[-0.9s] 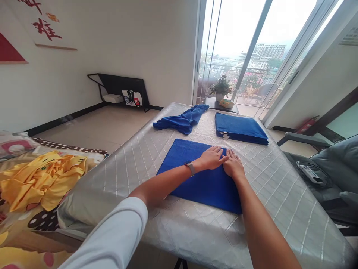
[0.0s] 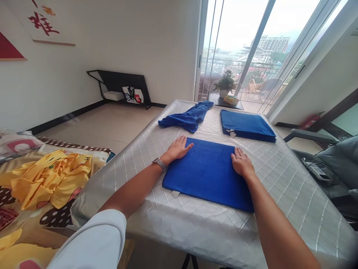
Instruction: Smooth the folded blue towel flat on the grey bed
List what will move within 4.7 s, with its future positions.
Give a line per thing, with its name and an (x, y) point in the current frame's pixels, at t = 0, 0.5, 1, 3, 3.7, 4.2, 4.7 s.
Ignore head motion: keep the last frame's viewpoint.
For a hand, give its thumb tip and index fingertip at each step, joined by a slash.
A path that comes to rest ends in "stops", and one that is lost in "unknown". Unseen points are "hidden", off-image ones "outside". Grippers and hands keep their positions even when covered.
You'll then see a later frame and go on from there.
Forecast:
folded blue towel: (209, 172) (209, 172) (210, 171) (254, 162) outside (223, 196) (218, 175)
left hand: (193, 145)/(186, 137) (190, 142)/(187, 137) (183, 139)/(184, 137) (165, 102)/(167, 91) unknown
right hand: (233, 154)/(236, 148) (236, 155)/(237, 147) (247, 158)/(242, 153) outside unknown

